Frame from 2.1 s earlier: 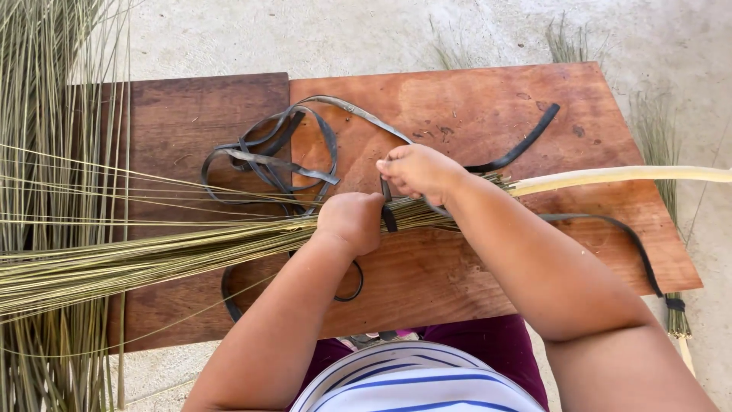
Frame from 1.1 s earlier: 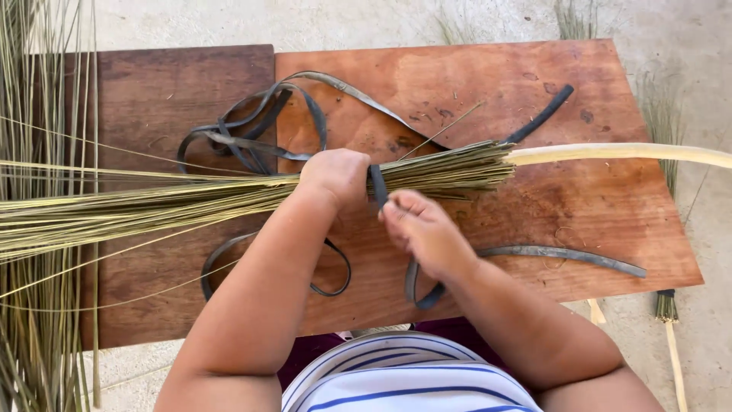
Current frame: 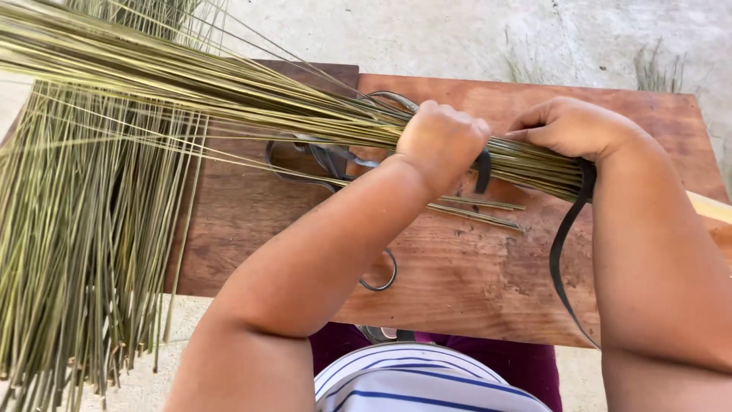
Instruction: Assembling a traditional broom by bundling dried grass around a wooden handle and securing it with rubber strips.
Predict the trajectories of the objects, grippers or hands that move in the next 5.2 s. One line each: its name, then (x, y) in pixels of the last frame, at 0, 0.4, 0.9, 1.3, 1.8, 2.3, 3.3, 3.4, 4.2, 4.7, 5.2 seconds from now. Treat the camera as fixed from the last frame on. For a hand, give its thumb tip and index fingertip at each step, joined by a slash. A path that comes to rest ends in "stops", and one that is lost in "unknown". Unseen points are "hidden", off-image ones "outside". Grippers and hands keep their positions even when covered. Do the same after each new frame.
grass broom with wooden handle: (383, 129) (366, 168) (363, 195) (369, 203) (360, 207) (354, 190) (335, 185) (335, 186) (353, 172) (384, 175) (394, 184)
black rubber binding strip: (566, 223) (543, 228) (467, 203) (470, 202) (535, 181) (443, 237) (450, 285) (451, 285) (420, 275) (434, 288) (459, 282)
left hand: (459, 149)/(463, 146) (434, 174)/(438, 168) (431, 194)/(431, 191) (436, 202)/(437, 195) (428, 201)/(426, 199) (422, 194)/(421, 189) (410, 216)/(414, 189) (413, 219)/(414, 189) (438, 211)/(424, 181) (470, 206)/(471, 184) (480, 194)/(481, 184)
right hand: (512, 143)/(507, 142) (508, 166)/(500, 162) (460, 127)/(452, 119) (414, 146)/(404, 146) (523, 92)/(522, 87) (456, 289)/(452, 289) (421, 269)/(417, 274) (420, 267)/(417, 271) (473, 200)/(472, 197) (428, 113)/(425, 181) (438, 89)/(405, 122)

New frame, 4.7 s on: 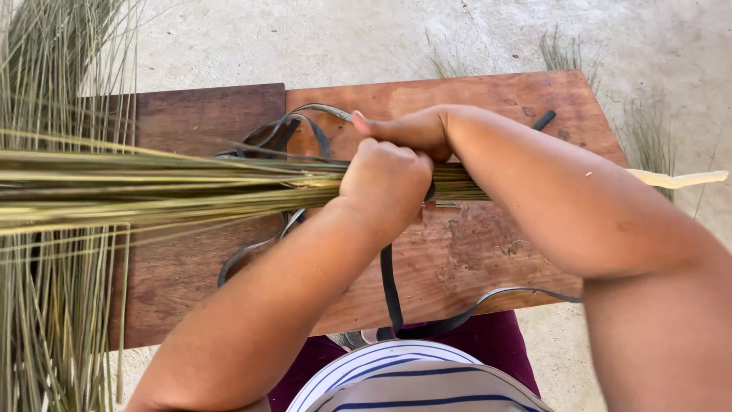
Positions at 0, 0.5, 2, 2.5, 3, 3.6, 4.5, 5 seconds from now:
grass broom with wooden handle: (326, 183) (337, 190) (316, 237) (307, 231) (305, 233) (294, 218) (297, 175) (304, 160)
black rubber binding strip: (390, 286) (413, 276) (400, 185) (419, 141) (389, 173) (377, 271) (367, 277) (373, 278)
left hand: (412, 201)/(410, 181) (419, 189)/(418, 180) (402, 254)/(384, 226) (389, 251)/(376, 217) (373, 227)/(373, 216) (369, 224)/(374, 211) (374, 200)/(379, 179) (381, 195)/(383, 163)
right hand: (359, 119)/(369, 184) (363, 95)/(341, 130) (411, 178)/(401, 173) (427, 116)/(447, 113) (381, 149)/(412, 143) (392, 323)/(388, 312) (382, 319)/(378, 294) (389, 206)/(384, 110)

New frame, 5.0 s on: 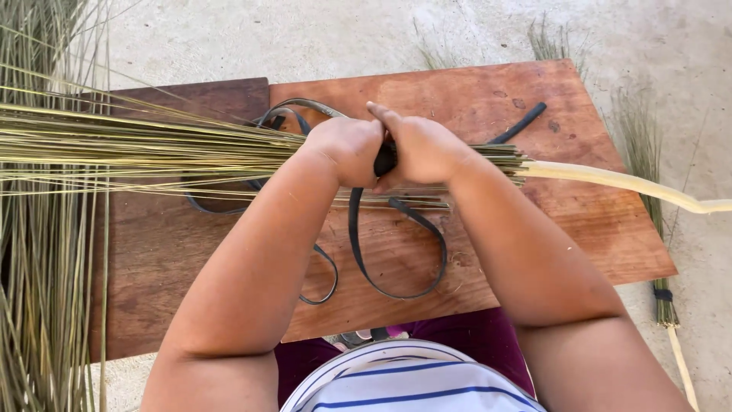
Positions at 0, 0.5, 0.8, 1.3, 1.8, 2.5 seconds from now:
grass broom with wooden handle: (292, 151) (286, 151) (285, 151) (290, 157) (286, 161) (287, 171)
black rubber binding strip: (364, 269) (362, 268) (364, 267) (370, 273) (356, 159) (344, 142)
left hand: (371, 186)/(372, 153) (358, 180)/(357, 113) (354, 176)/(359, 104) (377, 203)/(362, 196) (339, 146)/(350, 136) (342, 162)/(343, 150)
right hand: (379, 197)/(372, 99) (373, 182)/(367, 107) (374, 182)/(368, 137) (371, 182)/(366, 143) (364, 186)/(353, 147) (324, 107)/(327, 121)

